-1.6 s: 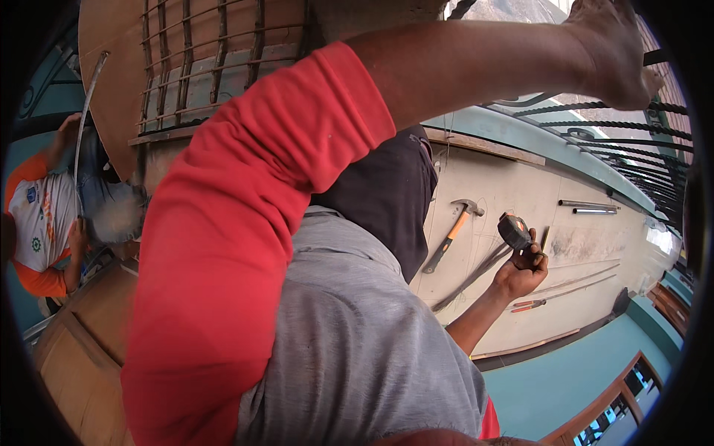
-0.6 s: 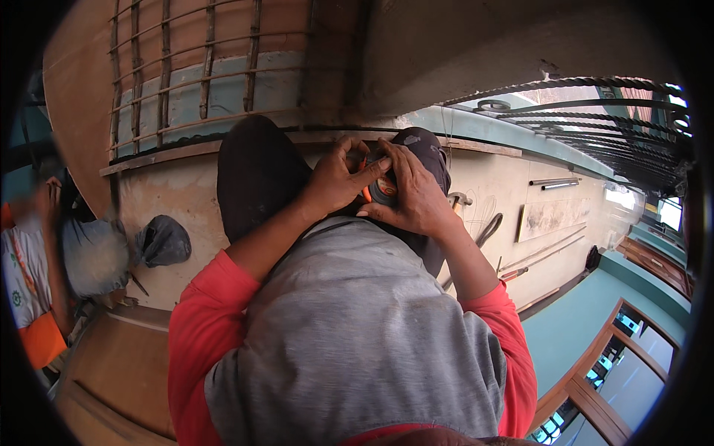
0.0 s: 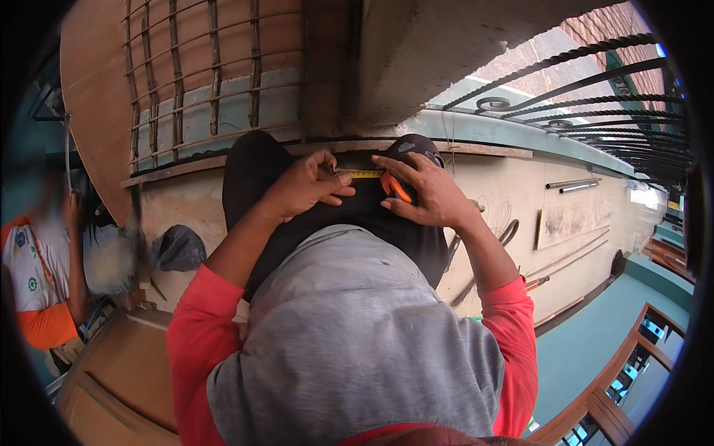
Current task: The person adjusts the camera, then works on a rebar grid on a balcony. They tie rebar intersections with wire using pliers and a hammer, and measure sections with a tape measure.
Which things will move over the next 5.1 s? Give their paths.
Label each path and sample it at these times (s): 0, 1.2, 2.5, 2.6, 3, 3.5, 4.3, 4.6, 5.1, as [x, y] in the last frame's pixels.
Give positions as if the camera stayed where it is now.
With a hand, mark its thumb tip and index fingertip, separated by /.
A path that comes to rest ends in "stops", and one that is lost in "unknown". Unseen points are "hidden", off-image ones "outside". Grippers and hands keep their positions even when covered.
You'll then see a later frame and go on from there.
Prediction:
black and orange tape measure: [397, 186] [457, 140] [439, 133] [440, 129] [444, 134] [442, 132] [439, 126] [451, 133] [452, 129]
left hand: [347, 173]/[338, 168] [191, 123]/[201, 125] [173, 155]/[178, 158] [168, 159]/[174, 163] [172, 155]/[175, 160] [174, 154]/[177, 158] [173, 160]/[178, 165] [181, 159]/[182, 170] [199, 150]/[198, 158]
right hand: [394, 202]/[383, 158] [464, 143]/[452, 120] [451, 134]/[443, 124] [446, 131]/[439, 122] [443, 132]/[437, 123] [438, 130]/[435, 125] [439, 127]/[433, 121] [451, 134]/[445, 126] [453, 129]/[448, 123]

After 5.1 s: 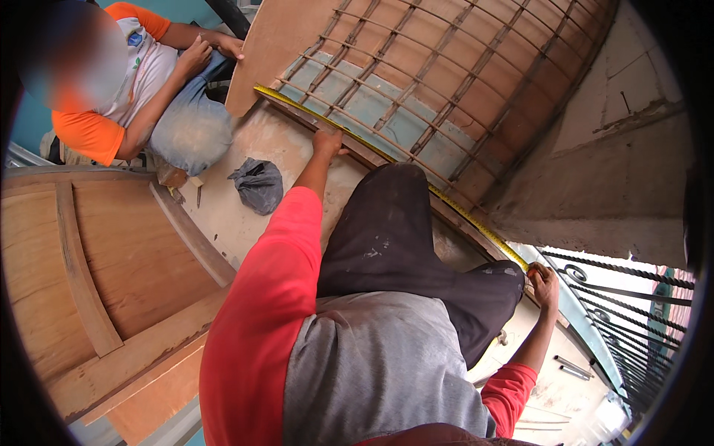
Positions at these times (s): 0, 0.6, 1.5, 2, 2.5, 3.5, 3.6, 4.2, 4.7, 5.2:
black and orange tape measure: [534, 273] [533, 271] [527, 270] [530, 274] [545, 280] [520, 317] [519, 315] [530, 294] stops
left hand: [341, 130]/[331, 134] [313, 117]/[316, 128] [314, 112]/[312, 118] [317, 112]/[315, 121] [331, 92]/[330, 102] [354, 136]/[376, 126] [368, 145]/[386, 134] [390, 171]/[391, 162] [386, 170]/[392, 168] [390, 174]/[392, 169]
right hand: [536, 274]/[534, 267] [533, 272]/[530, 266] [530, 271]/[527, 264] [530, 272]/[527, 264] [541, 282]/[547, 260] [543, 308]/[535, 305] [545, 301]/[535, 306] [538, 279]/[534, 299] [539, 281]/[532, 296] [538, 284]/[537, 300]

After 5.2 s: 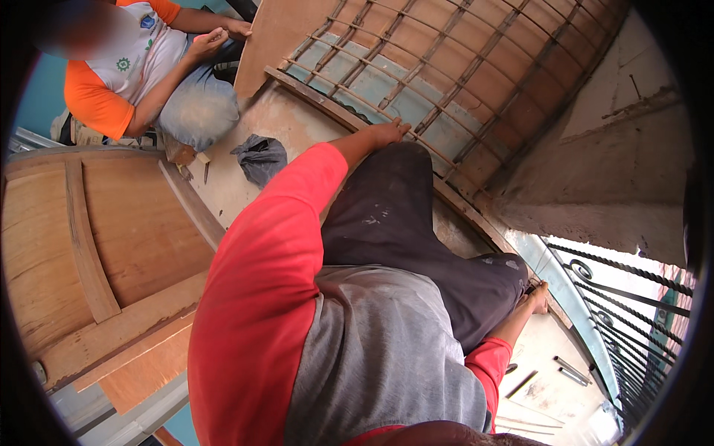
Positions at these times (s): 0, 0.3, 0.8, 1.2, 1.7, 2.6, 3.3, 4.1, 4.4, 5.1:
black and orange tape measure: [531, 290] [530, 289] [529, 290] [530, 290] [534, 292] [528, 288] [510, 322] [473, 315] [460, 313] [460, 313]
left hand: [398, 153]/[401, 149] [401, 153]/[405, 148] [402, 154]/[410, 147] [404, 151]/[412, 145] [403, 154]/[413, 150] [355, 51]/[333, 36] [376, 144]/[403, 125] [438, 207]/[470, 173] [430, 191]/[462, 189] [432, 172]/[451, 159]
right hand: [544, 280]/[542, 297] [545, 279]/[545, 299] [544, 282]/[543, 303] [543, 281]/[544, 300] [544, 282]/[539, 290] [542, 282]/[534, 283] [508, 310]/[515, 317] [458, 300]/[463, 304] [466, 324]/[472, 328] [469, 404]/[467, 417]

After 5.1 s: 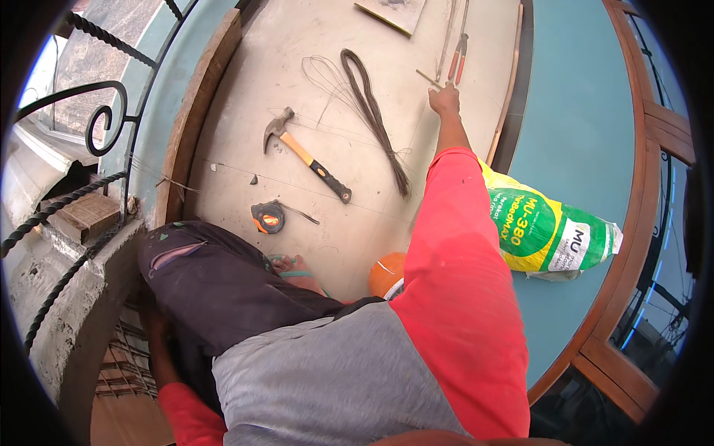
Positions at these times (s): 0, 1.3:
right hand: [426, 89]/[447, 82] [454, 80]/[457, 88]

